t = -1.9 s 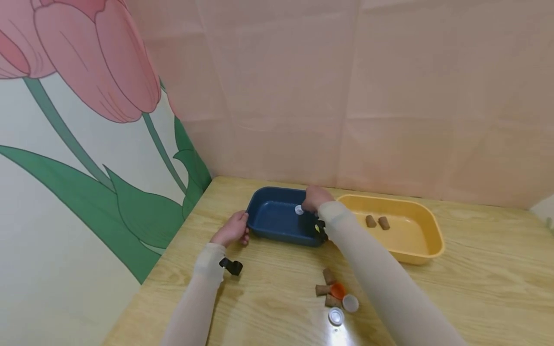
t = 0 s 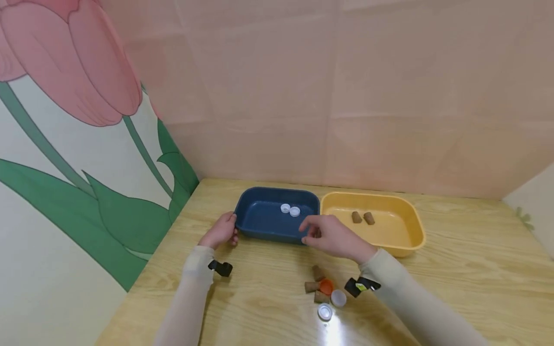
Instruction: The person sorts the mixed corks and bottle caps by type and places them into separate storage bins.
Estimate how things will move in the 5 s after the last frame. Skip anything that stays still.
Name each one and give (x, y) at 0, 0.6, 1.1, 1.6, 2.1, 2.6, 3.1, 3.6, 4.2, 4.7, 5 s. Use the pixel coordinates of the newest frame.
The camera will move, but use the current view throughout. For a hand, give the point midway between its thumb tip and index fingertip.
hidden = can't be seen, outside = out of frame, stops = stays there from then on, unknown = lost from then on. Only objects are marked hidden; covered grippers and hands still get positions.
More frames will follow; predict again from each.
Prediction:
brown cork: (318, 272) (318, 272) (317, 272) (317, 272) (322, 267) (338, 255) (363, 228) (380, 211) (382, 210) (380, 217) (379, 220)
right hand: (312, 238) (329, 270) (328, 271) (326, 273) (331, 268) (346, 258) (371, 229) (388, 212) (390, 212) (388, 218) (389, 221)

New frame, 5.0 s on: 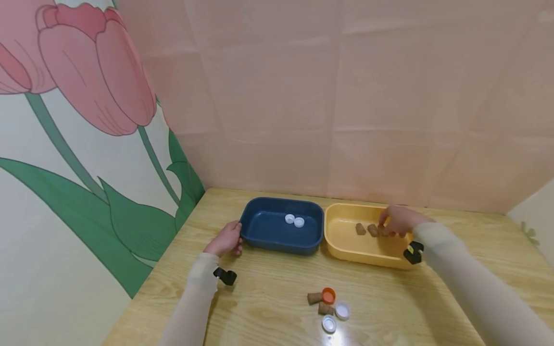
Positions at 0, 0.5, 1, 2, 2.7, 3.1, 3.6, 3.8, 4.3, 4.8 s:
white bottle cap: (343, 311) (343, 311) (343, 311) (343, 311) (343, 309) (343, 309) (343, 309) (343, 309) (340, 285) (321, 249)
right hand: (392, 231) (391, 230) (392, 229) (357, 298) (353, 314) (354, 314) (353, 313) (353, 312) (351, 289) (331, 254)

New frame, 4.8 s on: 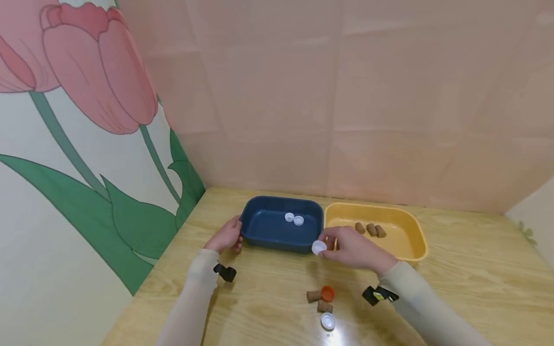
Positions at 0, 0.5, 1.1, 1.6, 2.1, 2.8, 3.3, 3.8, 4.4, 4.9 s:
white bottle cap: (319, 248) (299, 219) (289, 217) (288, 217) (285, 219) (284, 220) (287, 224) stops
right hand: (330, 252) (309, 222) (298, 216) (297, 217) (294, 219) (293, 221) (295, 218) (297, 214) (331, 271) (343, 291)

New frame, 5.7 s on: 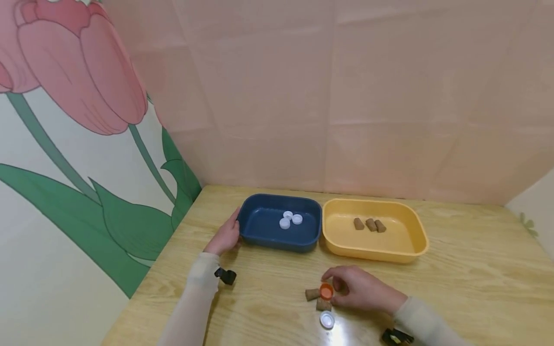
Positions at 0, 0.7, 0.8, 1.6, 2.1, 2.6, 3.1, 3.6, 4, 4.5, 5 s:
orange bottle cap: (326, 291) (327, 292) (327, 292) (328, 289) (331, 278) (327, 262) (315, 241) (305, 227) (293, 215) (287, 211) (288, 217)
left hand: (249, 214) (249, 214) (249, 214) (259, 220) stops
right hand: (337, 293) (336, 295) (336, 296) (338, 294) (341, 283) (336, 266) (323, 245) (314, 230) (303, 218) (297, 213) (300, 221)

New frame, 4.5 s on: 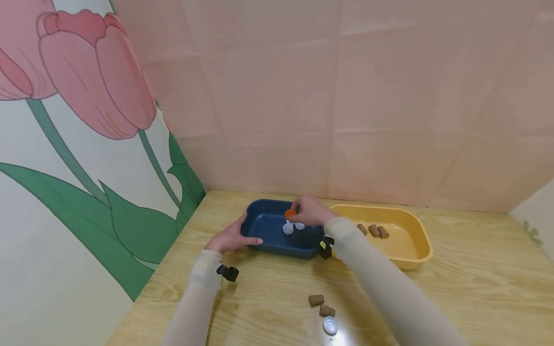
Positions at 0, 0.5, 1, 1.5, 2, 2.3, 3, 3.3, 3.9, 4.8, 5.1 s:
orange bottle cap: (290, 215) (292, 221) (294, 230) stops
right hand: (301, 217) (303, 226) (308, 233) (307, 231) (301, 231) (312, 251) (324, 298) (323, 300) (323, 301) (324, 297) (325, 295)

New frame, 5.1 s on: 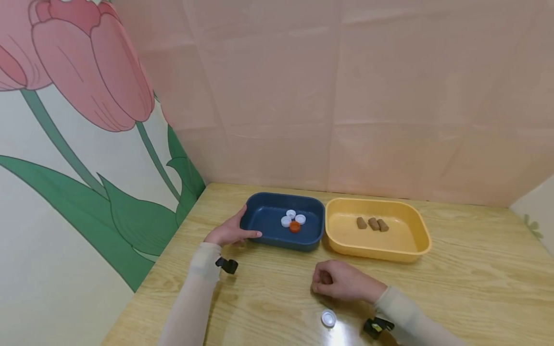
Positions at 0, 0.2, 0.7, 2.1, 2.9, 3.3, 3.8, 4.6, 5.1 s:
brown cork: (316, 287) (318, 285) (324, 276) (349, 208) (345, 216) (347, 221) (348, 219) stops
right hand: (324, 288) (326, 286) (334, 277) (359, 210) (355, 219) (358, 222) (359, 220) (356, 243) (349, 283)

